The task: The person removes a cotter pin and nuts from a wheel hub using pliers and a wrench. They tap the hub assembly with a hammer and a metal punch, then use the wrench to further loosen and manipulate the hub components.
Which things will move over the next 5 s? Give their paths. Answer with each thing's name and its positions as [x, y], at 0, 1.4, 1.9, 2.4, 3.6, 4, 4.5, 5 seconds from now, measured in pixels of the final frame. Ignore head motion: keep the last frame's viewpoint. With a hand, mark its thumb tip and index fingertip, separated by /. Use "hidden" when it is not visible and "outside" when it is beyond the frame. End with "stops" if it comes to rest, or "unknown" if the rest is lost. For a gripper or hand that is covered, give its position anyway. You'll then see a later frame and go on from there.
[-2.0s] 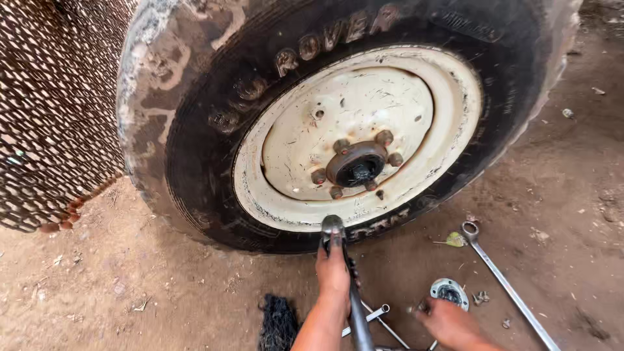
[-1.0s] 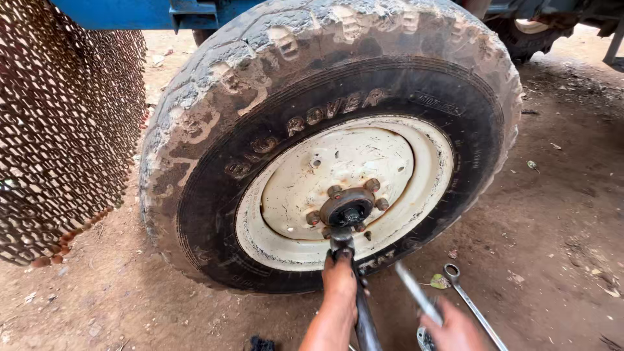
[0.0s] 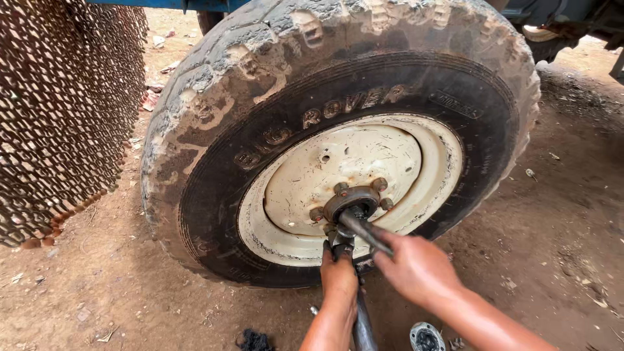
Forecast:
steel hammer with dark handle: [358, 300] [350, 331] [357, 322] [354, 295] [347, 302] [348, 299] [350, 300] [347, 292]
cylindrical metal punch: [367, 234] [337, 219] [347, 219] [368, 229] [355, 229] [361, 226] [354, 227] [376, 217]
right hand: [380, 251]/[378, 228] [347, 232]/[348, 213] [350, 236]/[357, 213] [371, 249]/[369, 219] [360, 252]/[363, 227] [361, 251]/[363, 222] [360, 252]/[359, 223] [375, 237]/[379, 216]

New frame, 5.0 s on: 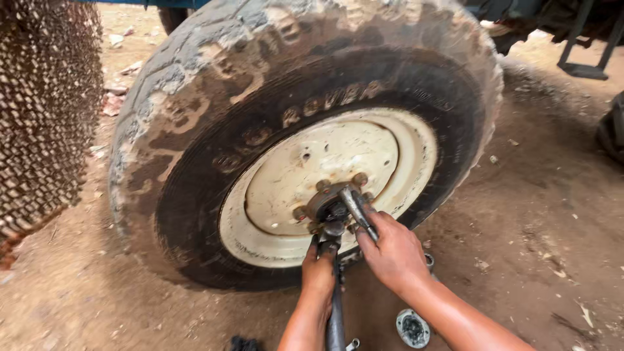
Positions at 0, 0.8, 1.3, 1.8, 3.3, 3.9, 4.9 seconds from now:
steel hammer with dark handle: [336, 292] [327, 335] [312, 299] [316, 296] [309, 301] stops
cylindrical metal punch: [360, 215] [314, 265] [328, 256] [329, 239] [329, 256] [315, 251] [320, 265]
left hand: [332, 248]/[325, 240] [323, 279]/[317, 267] [312, 300]/[297, 294] [318, 297]/[306, 288] [312, 305]/[298, 296] [317, 300]/[300, 290] [315, 305]/[301, 294]
right hand: [360, 235]/[363, 214] [326, 274]/[324, 250] [328, 274]/[329, 250] [323, 265]/[323, 246] [326, 273]/[324, 254] [313, 264]/[313, 247] [325, 273]/[329, 258]

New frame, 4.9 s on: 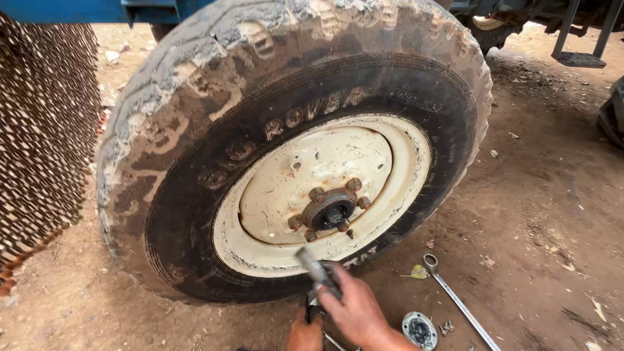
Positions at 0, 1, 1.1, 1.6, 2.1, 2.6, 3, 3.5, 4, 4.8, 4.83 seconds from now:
steel hammer with dark handle: [311, 312] [307, 315] [306, 317] [326, 329] [314, 334] [305, 333] [308, 328] [309, 307] [299, 350] outside outside
cylindrical metal punch: [320, 274] [340, 250] [340, 248] [332, 243] [323, 253] [311, 250] [312, 253] [311, 252] [321, 238] [323, 238] [320, 243]
left hand: [320, 314]/[305, 303] [309, 320]/[292, 311] [309, 320]/[293, 311] [332, 320]/[313, 307] [317, 323]/[303, 306] [307, 320]/[291, 304] [309, 319]/[293, 308] [312, 310]/[299, 299] [310, 260]/[300, 249] [313, 285]/[291, 269] [314, 285]/[293, 270]
right hand: [326, 283]/[329, 266] [340, 259]/[346, 247] [339, 258]/[341, 248] [332, 253]/[337, 245] [319, 267]/[326, 252] [312, 262]/[323, 260] [313, 260]/[319, 273] [310, 264]/[312, 272] [316, 254]/[320, 259] [319, 255]/[327, 258] [319, 257]/[328, 259]

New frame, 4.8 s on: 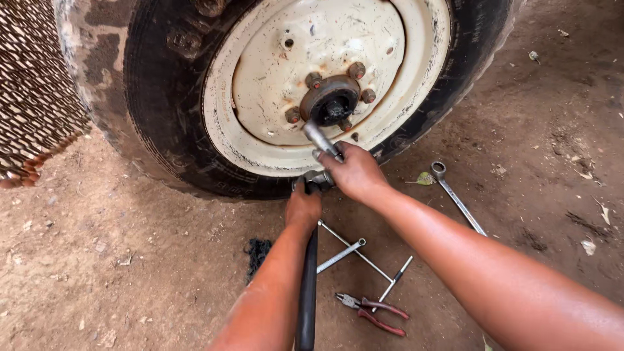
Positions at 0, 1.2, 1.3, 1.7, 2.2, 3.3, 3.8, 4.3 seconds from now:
steel hammer with dark handle: [310, 258] [331, 259] stops
cylindrical metal punch: [324, 141] [313, 138] [328, 131] [331, 130] [319, 132] [330, 150] [334, 139] [334, 128]
left hand: [320, 186]/[299, 174] [294, 120]/[306, 126] [298, 119]/[308, 126] [300, 119]/[307, 126] [307, 110]/[298, 119] [312, 114]/[305, 122] [314, 114]/[308, 120] [316, 106]/[307, 118]
right hand: [321, 154]/[332, 159] [322, 148]/[327, 145] [325, 149]/[329, 148] [323, 147]/[329, 150] [318, 142]/[325, 146] [330, 154]/[337, 151] [333, 153]/[341, 148] [332, 141]/[335, 138]

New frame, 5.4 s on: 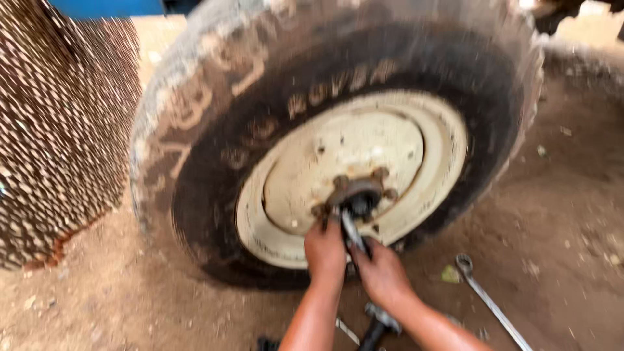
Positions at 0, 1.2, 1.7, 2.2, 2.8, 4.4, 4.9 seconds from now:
cylindrical metal punch: [354, 233] [357, 237] [352, 241] [349, 331] hidden outside outside
left hand: [336, 212]/[334, 217] [338, 218]/[335, 231] [339, 221]/[332, 230] [339, 231]/[323, 234] [423, 178]/[409, 166] unknown
right hand: [354, 244]/[356, 245] [354, 249]/[359, 243] [353, 253]/[355, 244] outside/[368, 342] [385, 220]/[387, 217] outside outside

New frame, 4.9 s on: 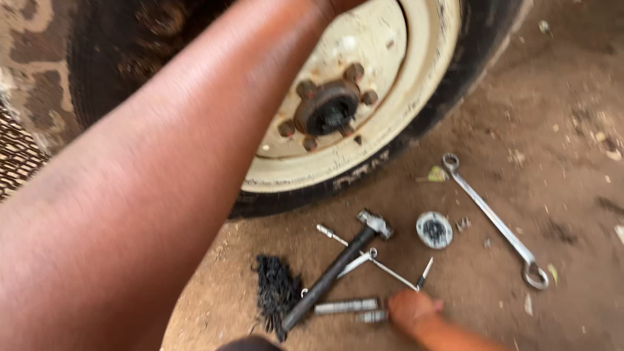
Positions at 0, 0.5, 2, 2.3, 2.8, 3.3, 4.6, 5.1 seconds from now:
red-handled pliers: [388, 315] [406, 170] [394, 120] [397, 119] [384, 143] [373, 158] [398, 101] [403, 98]
right hand: [402, 312]/[404, 309] [405, 184]/[411, 174] [398, 144]/[398, 123] [401, 144]/[400, 123] [380, 158]/[387, 166] [367, 165]/[374, 180] [396, 117]/[404, 104] [429, 107]/[436, 93]

